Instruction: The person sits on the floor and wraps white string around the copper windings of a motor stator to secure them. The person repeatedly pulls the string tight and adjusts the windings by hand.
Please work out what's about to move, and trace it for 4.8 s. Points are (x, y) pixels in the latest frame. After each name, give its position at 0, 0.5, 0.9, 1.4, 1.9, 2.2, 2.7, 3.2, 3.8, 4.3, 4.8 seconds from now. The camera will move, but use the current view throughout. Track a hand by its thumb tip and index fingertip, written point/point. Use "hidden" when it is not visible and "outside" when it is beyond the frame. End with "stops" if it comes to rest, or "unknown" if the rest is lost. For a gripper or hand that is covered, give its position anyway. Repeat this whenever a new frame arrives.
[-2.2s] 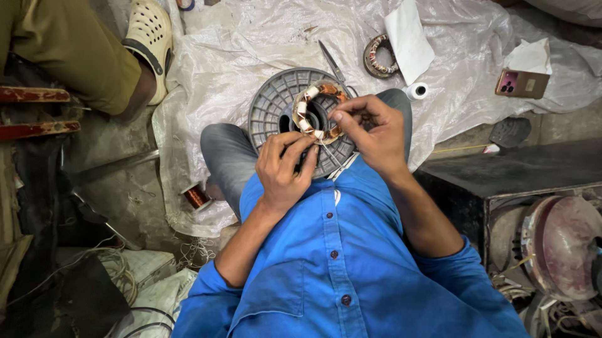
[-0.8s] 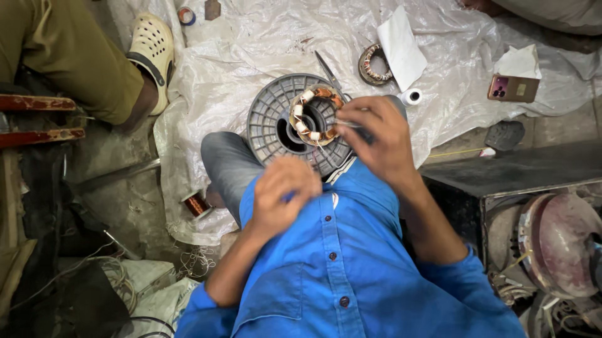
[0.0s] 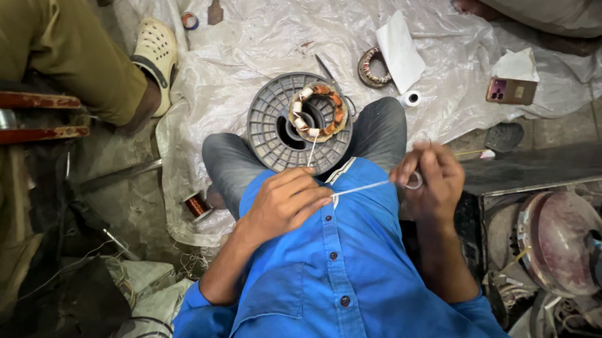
white string: (359, 189) (342, 189) (348, 177) (319, 151) (322, 161) (322, 160) (318, 157) (351, 182) (319, 160) (325, 151) (329, 165)
left hand: (330, 204)/(328, 194) (330, 193)/(332, 182) (314, 145)/(314, 130) (323, 142)/(317, 130) (312, 145)/(317, 133) (316, 147)/(319, 133) (309, 150)/(312, 132) (334, 181)/(338, 170) (330, 180)/(330, 169) (316, 159)/(314, 153) (322, 151)/(316, 135)
right hand: (425, 155)/(414, 148) (369, 146)/(368, 136) (375, 148)/(376, 138) (313, 163)/(320, 150) (324, 177)/(327, 171) (327, 181)/(325, 178) (319, 181)/(320, 181) (351, 192)/(359, 185) (339, 185)/(344, 176) (355, 135)/(358, 131) (344, 114)/(343, 111)

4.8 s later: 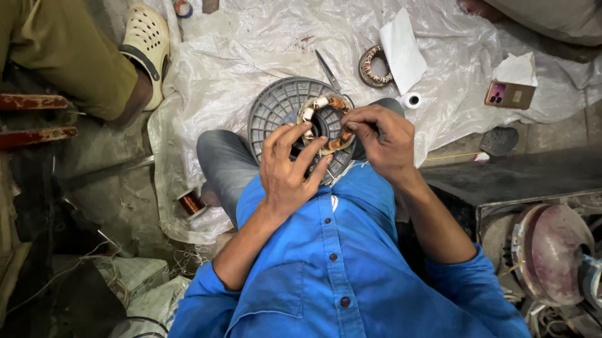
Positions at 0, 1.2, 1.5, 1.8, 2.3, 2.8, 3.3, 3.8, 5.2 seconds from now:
white string: (336, 171) (332, 175) (332, 181) (323, 184) (327, 165) (351, 189) (373, 214) (325, 181) (331, 166)
left hand: (329, 156)/(324, 140) (326, 162)/(334, 152) (332, 174)/(334, 163) (346, 204)/(347, 194) (325, 173)/(328, 165) (345, 210)/(351, 201) (358, 208)/(356, 199) (335, 191)/(322, 160) (323, 170)/(323, 168)
right hand: (352, 120)/(352, 116) (344, 134)/(341, 126) (334, 188)/(331, 159) (354, 206)/(356, 199) (364, 169)/(361, 165) (404, 211)/(391, 199) (444, 206)/(431, 218) (349, 174)/(345, 158) (352, 161)/(353, 149)

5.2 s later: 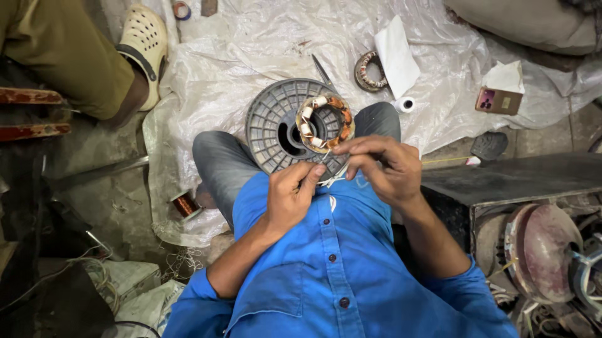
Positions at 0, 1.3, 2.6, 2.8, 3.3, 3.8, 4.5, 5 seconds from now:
white string: (329, 164) (348, 173) (318, 166) (325, 169) (334, 205) (331, 167) stops
left hand: (321, 169)/(321, 168) (332, 172)/(331, 159) (301, 154)/(315, 151) (298, 146)/(302, 135) (330, 188)/(338, 179) (330, 210)/(343, 198) (322, 147)/(323, 139) (321, 147)/(322, 134)
right hand: (350, 159)/(351, 147) (330, 137)/(327, 127) (343, 179)/(342, 172) (344, 194)/(336, 192) (380, 237)/(374, 243) (338, 171)/(334, 164) (331, 170)/(327, 167) (329, 181)/(329, 176)

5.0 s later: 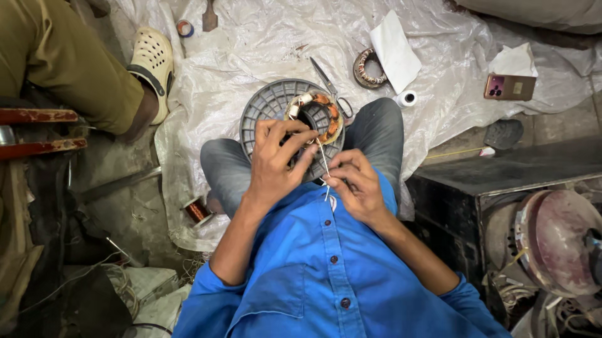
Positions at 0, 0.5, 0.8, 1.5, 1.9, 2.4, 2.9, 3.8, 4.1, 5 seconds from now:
white string: (325, 165) (316, 160) (314, 162) (314, 153) (324, 158) (322, 164) (323, 162) (318, 176) (304, 183) (312, 164)
left hand: (314, 145)/(314, 132) (302, 155)/(308, 137) (302, 155)/(310, 136) (320, 188)/(313, 178) (323, 165)/(316, 163) (313, 156)/(316, 143) (317, 154)/(315, 142) (312, 249)/(311, 244) (272, 309)/(271, 306) (311, 145)/(312, 134)
right hand: (327, 177)/(327, 173) (325, 176)/(322, 179) (314, 183)/(314, 183) (347, 154)/(345, 141) (340, 163)/(340, 154) (346, 127)/(347, 124) (330, 134)/(331, 127) (329, 164)/(322, 156) (325, 167)/(317, 157) (304, 194)/(304, 188)

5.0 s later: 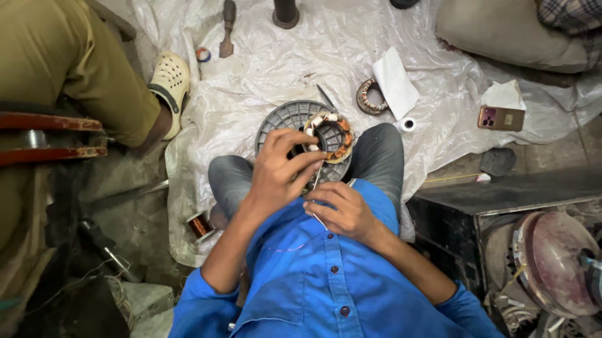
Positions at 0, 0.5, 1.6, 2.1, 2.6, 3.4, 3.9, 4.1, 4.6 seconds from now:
white string: (317, 180) (320, 178) (327, 175) (331, 175) (340, 173) (342, 178) (344, 179) (341, 178) (336, 186)
left hand: (317, 162)/(319, 152) (318, 162)/(325, 146) (325, 165)/(329, 149) (327, 166)/(328, 148) (325, 164)/(330, 151) (329, 165)/(337, 150) stops
right hand: (308, 209)/(309, 202) (313, 213)/(311, 206) (329, 197)/(325, 190) (343, 194)/(336, 189) (357, 179)/(350, 174) (335, 169)/(341, 163) (339, 171)/(340, 163) (350, 189)/(337, 189) (369, 206)/(358, 227)

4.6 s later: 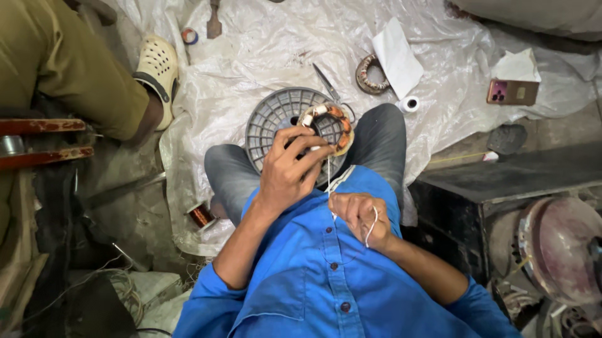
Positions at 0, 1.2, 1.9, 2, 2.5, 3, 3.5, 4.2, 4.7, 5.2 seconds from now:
copper-wound stator with white insulation: (326, 130) (319, 140) (319, 140) (319, 140) (319, 140) (319, 140) (319, 140) (316, 135) stops
white string: (329, 184) (355, 197) (348, 170) (349, 171) (332, 167) (332, 169) (335, 166) (334, 167) (336, 168) (343, 170)
left hand: (321, 160)/(330, 149) (340, 203)/(344, 194) (341, 208)/(338, 200) (336, 203)/(334, 195) (320, 181)/(319, 176) (312, 187)/(308, 180) (303, 165)/(303, 156) (316, 167)/(315, 160) (316, 166)/(315, 159) (328, 160)/(322, 157)
right hand: (364, 204)/(355, 225) (422, 191)/(394, 176) (347, 195)/(340, 184) (345, 204)/(343, 187) (355, 167)/(357, 164) (349, 175)/(351, 166) (356, 131)/(358, 125) (341, 127)/(341, 121) (342, 129)/(344, 124) (353, 144)/(357, 140)

